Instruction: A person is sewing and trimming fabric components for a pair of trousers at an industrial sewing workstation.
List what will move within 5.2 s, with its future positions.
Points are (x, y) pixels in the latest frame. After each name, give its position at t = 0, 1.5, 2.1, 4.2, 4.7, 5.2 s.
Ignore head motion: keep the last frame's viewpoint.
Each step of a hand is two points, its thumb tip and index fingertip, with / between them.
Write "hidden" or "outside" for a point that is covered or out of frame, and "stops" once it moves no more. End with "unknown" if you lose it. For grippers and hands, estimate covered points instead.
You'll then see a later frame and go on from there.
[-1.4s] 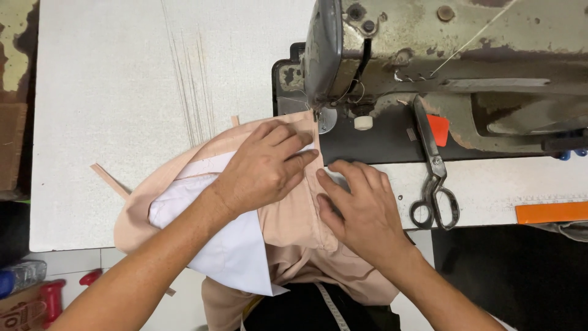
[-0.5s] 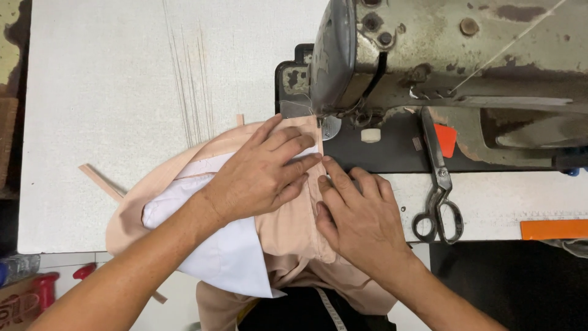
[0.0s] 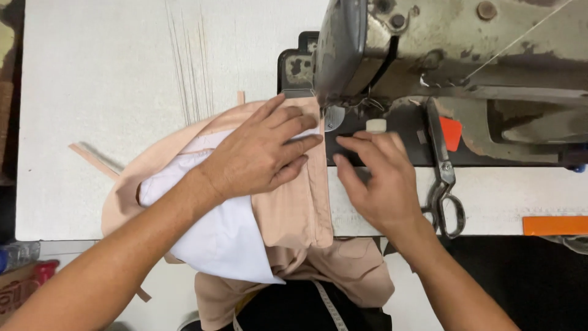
peach trousers with white pocket lining: (255, 207) (250, 204) (254, 205) (255, 196) (198, 213) (193, 210)
large metal tailor's scissors: (445, 173) (445, 173) (445, 173) (445, 173) (431, 182) (281, 190)
left hand: (305, 162)/(320, 141) (301, 156)/(312, 138) (304, 160)/(320, 143) (310, 64)/(310, 50) (230, 82)/(219, 86) (226, 73)/(224, 71)
right hand: (335, 162)/(336, 142) (314, 156)/(314, 142) (319, 186)/(320, 163) unknown

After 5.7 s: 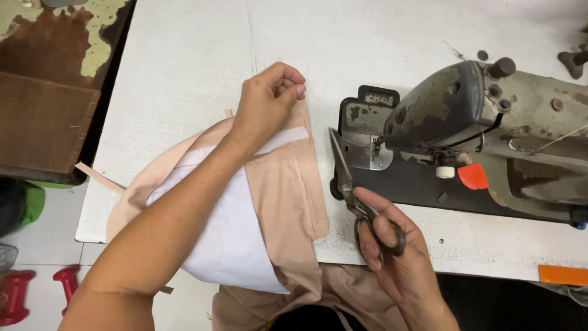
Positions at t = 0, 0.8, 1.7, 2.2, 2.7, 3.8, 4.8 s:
peach trousers with white pocket lining: (257, 221) (255, 219) (253, 218) (254, 219) (255, 220) outside (343, 296)
large metal tailor's scissors: (352, 198) (332, 217) (339, 210) (340, 198) (342, 180) (467, 207) (467, 207)
left hand: (303, 89)/(304, 88) (305, 89)/(301, 86) (318, 117)/(299, 107) (295, 81)/(293, 64) (293, 77)/(297, 72) (395, 330)/(390, 284) (331, 238)/(328, 255)
right hand: (379, 220)/(356, 192) (365, 234)/(334, 211) (365, 234)/(344, 209) (386, 218)/(349, 195) (368, 200)/(346, 177) (376, 296)/(367, 254) (470, 325)/(464, 316)

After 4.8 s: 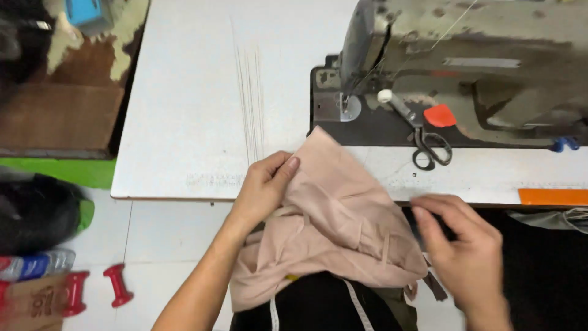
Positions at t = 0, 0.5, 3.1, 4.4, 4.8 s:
peach trousers with white pocket lining: (326, 230) (311, 240) (303, 252) stops
blue plastic lid: (83, 9) (83, 9) (199, 49) (259, 98) (258, 98)
clear plastic box of metal fasteners: (94, 22) (94, 22) (213, 69) (301, 167) (301, 167)
left hand: (296, 164)/(297, 181) (292, 161)/(310, 173) (214, 73)/(210, 36) (299, 113)/(292, 87) (299, 112)/(291, 87)
right hand: (415, 215)/(411, 210) (316, 195)/(318, 189) (327, 181)/(330, 151) (297, 156)/(300, 149) (294, 170)/(301, 165)

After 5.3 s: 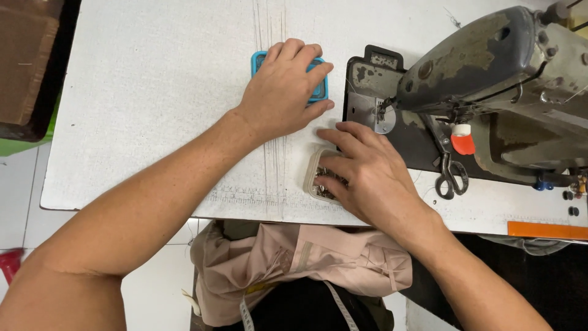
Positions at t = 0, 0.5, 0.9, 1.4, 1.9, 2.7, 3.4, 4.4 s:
right hand: (317, 177)/(323, 166) (321, 168)/(332, 171) (325, 169)/(333, 171) (325, 188)/(325, 188) (404, 165)/(408, 161) (380, 168)/(358, 167) (349, 179)/(348, 181) (339, 187)/(339, 160)

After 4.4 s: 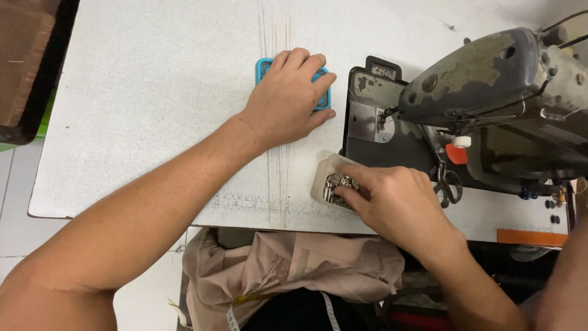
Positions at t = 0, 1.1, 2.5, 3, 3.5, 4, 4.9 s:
blue plastic lid: (293, 84) (296, 86) (402, 194) (285, 162) stops
small metal trouser hook: hidden (374, 170) (487, 222) (579, 217) (583, 219) (576, 225) hidden
left hand: (334, 113)/(329, 79) (330, 111)/(334, 78) (405, 222)/(422, 187) (271, 173)/(291, 141) unknown
right hand: (340, 193)/(341, 167) (380, 176)/(376, 168) (490, 227)/(485, 227) (585, 222)/(574, 221) outside/(580, 219) outside/(579, 209) outside/(584, 220)

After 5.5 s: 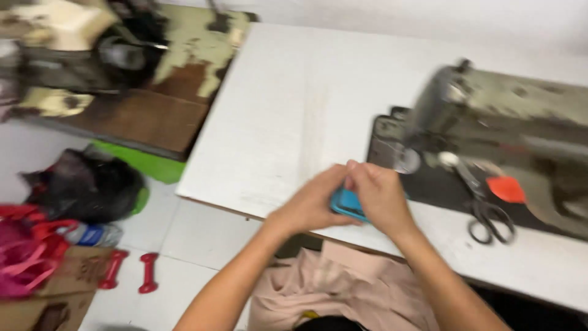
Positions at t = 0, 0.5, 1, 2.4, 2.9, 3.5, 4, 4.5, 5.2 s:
peach trousers with white pocket lining: (335, 290) (335, 290) (335, 290) (330, 302) (343, 301) (357, 300) (357, 304) (359, 280) (361, 287)
blue plastic lid: (351, 202) (225, 40) hidden hidden hidden hidden hidden (216, 28) (216, 28)
clear plastic box of metal fasteners: (353, 211) (220, 53) hidden hidden hidden hidden hidden (218, 43) (218, 43)
small metal trouser hook: hidden hidden hidden hidden hidden outside outside (411, 228) (395, 200)
left hand: (358, 225)/(360, 177) (223, 70)/(193, 56) (324, 262)/(327, 256) (413, 297)/(409, 255) unknown
right hand: (366, 164)/(362, 195) (412, 246)/(404, 251) unknown

